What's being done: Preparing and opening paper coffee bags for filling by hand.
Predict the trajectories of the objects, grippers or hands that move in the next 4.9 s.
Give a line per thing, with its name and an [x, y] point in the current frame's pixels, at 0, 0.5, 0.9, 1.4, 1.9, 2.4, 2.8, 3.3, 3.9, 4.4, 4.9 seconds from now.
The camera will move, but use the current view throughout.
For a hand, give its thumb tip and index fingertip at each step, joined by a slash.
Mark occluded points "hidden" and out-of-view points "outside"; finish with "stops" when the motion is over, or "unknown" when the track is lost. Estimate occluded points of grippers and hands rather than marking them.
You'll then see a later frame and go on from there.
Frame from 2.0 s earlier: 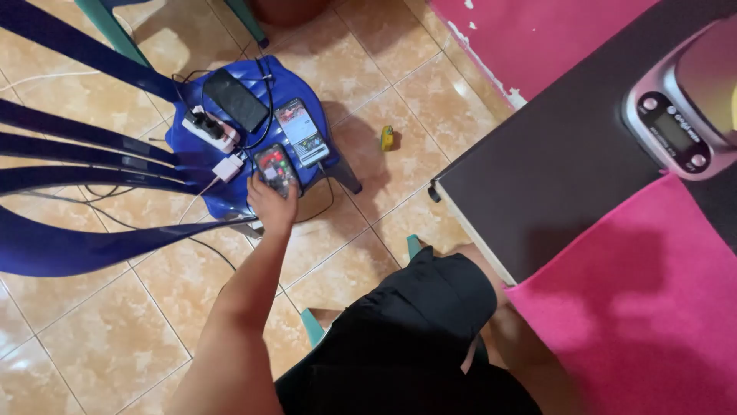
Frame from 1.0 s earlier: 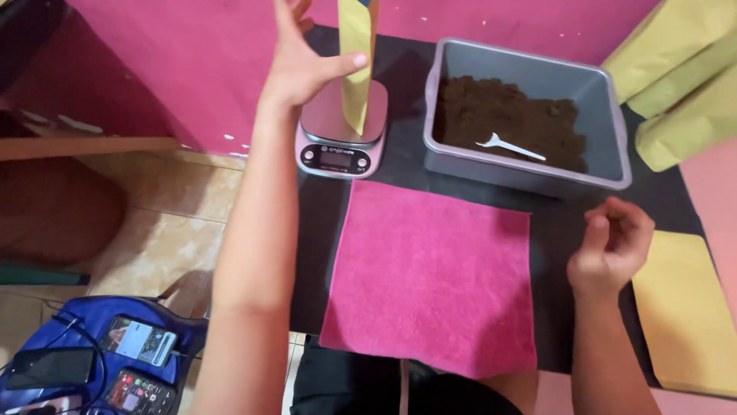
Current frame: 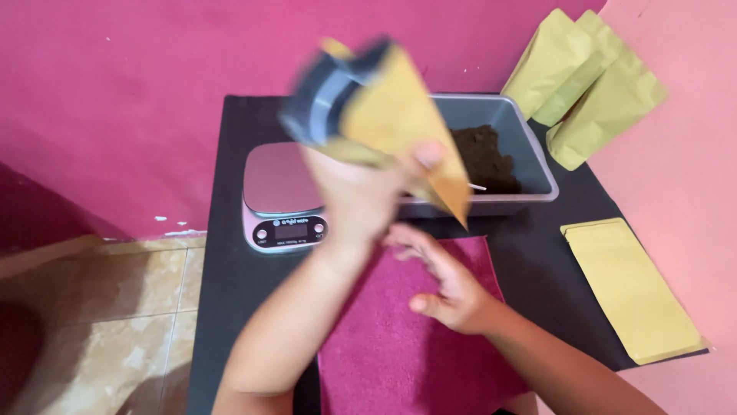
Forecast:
yellow paper coffee pouch: [386, 129] [495, 140] [578, 74] [585, 100] [602, 93] [571, 95] [577, 92] [592, 90] [585, 95] [601, 95] [590, 97]
left hand: [426, 144]/[344, 71] [493, 178]/[399, 61] [499, 263]/[453, 181] [471, 365]/[481, 325] [468, 358]/[477, 325] [470, 355]/[475, 327] [468, 354]/[470, 328] [468, 356]/[470, 329] [466, 356]/[467, 328] [463, 360]/[466, 332] [468, 359]/[472, 330]
right hand: [423, 304]/[394, 229] [533, 195]/[475, 93] [637, 85]/[619, 55] [561, 87]/[637, 88] [552, 82]/[669, 81] [527, 94]/[632, 92] [533, 91]/[645, 88] [531, 92]/[652, 90] [531, 97]/[647, 85] [544, 90]/[663, 92] [648, 95]/[597, 64]

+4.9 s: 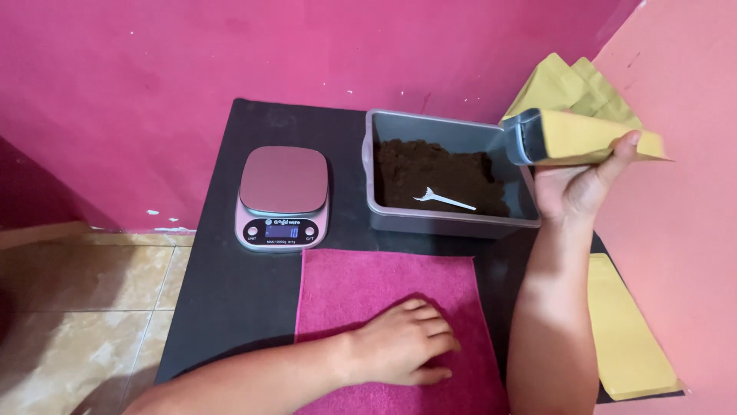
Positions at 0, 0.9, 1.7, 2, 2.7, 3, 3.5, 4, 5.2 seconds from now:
yellow paper coffee pouch: [582, 137] [579, 139] [559, 139] [527, 144] [487, 149] [486, 159] [489, 156] [492, 152] [488, 157]
left hand: [450, 378]/[456, 349] [450, 377]/[457, 351] [530, 226]/[519, 172] [500, 185]/[507, 163] [483, 168]/[480, 166] [463, 163]/[454, 168] [473, 172]/[474, 164] [466, 159]/[466, 164] [465, 160]/[472, 151]
right hand: [633, 137]/[589, 106] [553, 130]/[643, 136] [491, 142]/[603, 105] [469, 162]/[581, 106] [511, 164]/[509, 137] [503, 163]/[501, 149] [506, 164]/[506, 154] [516, 166]/[512, 153] [496, 174]/[497, 159]

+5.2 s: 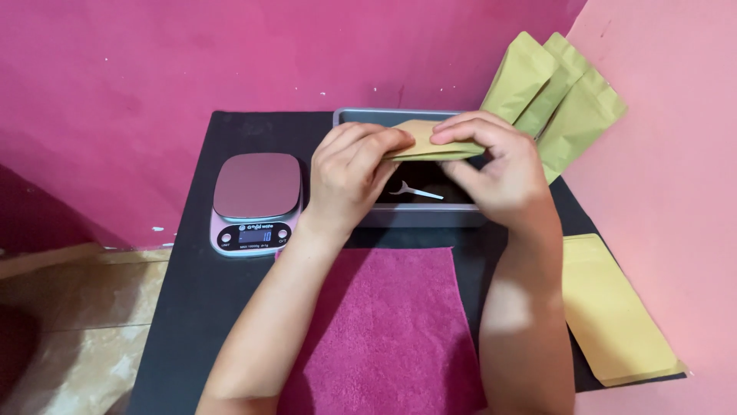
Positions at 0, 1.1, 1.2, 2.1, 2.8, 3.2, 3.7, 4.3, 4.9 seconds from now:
yellow paper coffee pouch: [426, 141] [407, 148] [408, 148] [387, 141] [593, 209] [520, 232] [501, 258] [481, 262] [499, 274]
left hand: [404, 146]/[406, 136] [392, 143]/[389, 142] [390, 143]/[391, 143] [364, 143]/[364, 129] [384, 132]/[378, 110] [422, 173]/[425, 147] [426, 178]/[429, 152] [425, 195]/[427, 132] [437, 208]/[446, 153]
right hand: [439, 157]/[435, 142] [435, 154]/[435, 150] [439, 154]/[437, 148] [471, 155]/[470, 150] [583, 225]/[589, 225] [551, 252]/[561, 251] [550, 291]/[546, 279] [513, 292]/[523, 309] [531, 296]/[547, 312]

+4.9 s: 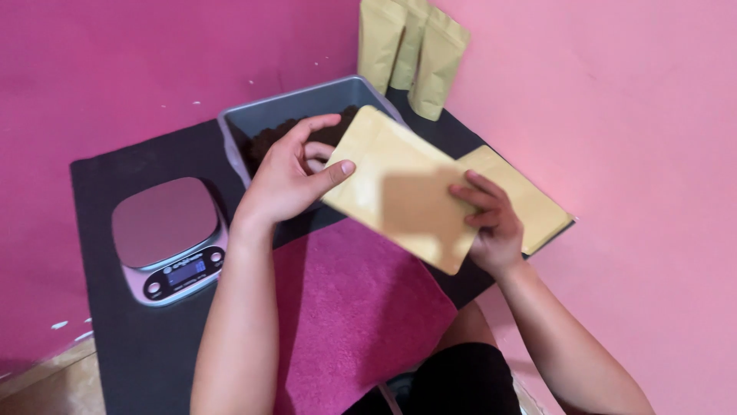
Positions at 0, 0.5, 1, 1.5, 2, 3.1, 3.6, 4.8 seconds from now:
yellow paper coffee pouch: [403, 188] [519, 192] [505, 203] stops
yellow paper coffee pouch: [439, 65] [439, 65] [439, 65] [440, 65] [474, 52] [338, 226] [340, 229] [345, 235]
left hand: [349, 172]/[337, 120] [319, 145]/[298, 92] [214, 116]/[170, 80] [217, 127]/[184, 108] [281, 128]/[269, 109] [342, 177]/[350, 173] [344, 185]/[361, 181] [354, 189]/[353, 190]
right hand: [452, 214]/[467, 220] [562, 217]/[570, 214] [555, 207]/[538, 193] [458, 54]/[471, 50] [505, 26]/[502, 34] [364, 218]/[370, 176] [368, 235]/[367, 189] [364, 202]/[365, 195]

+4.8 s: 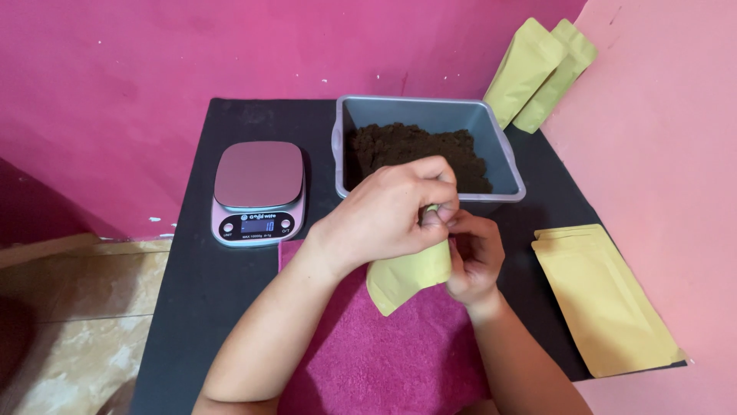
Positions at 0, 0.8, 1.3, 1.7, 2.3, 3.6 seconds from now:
yellow paper coffee pouch: [409, 263] [432, 277] [460, 271] [482, 266] [452, 239] [451, 211]
left hand: [438, 223]/[437, 224] [440, 228]/[440, 231] [426, 233]/[426, 239] [438, 246]/[442, 247] [418, 216]/[437, 213] [457, 237]/[461, 119]
right hand: [442, 238]/[445, 231] [425, 252]/[446, 241] [477, 259]/[468, 253] [511, 270]/[502, 255] [424, 317]/[403, 249] [412, 246]/[437, 189]

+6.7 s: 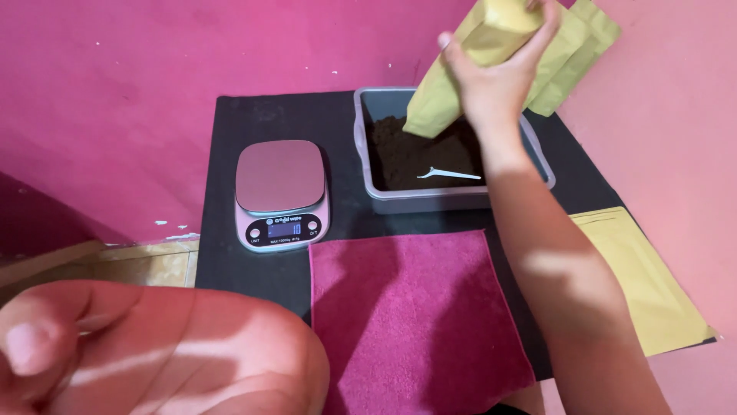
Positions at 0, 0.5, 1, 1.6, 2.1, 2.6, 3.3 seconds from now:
yellow paper coffee pouch: [466, 67] [498, 56] [528, 63] [574, 88] [633, 85] [654, 101] [596, 100]
right hand: [447, 37]/outside [478, 29]/[609, 10] [489, 55]/[604, 25] [518, 89]/[667, 63] [713, 70]/[709, 77] outside/[663, 67] [527, 114]/[652, 105]

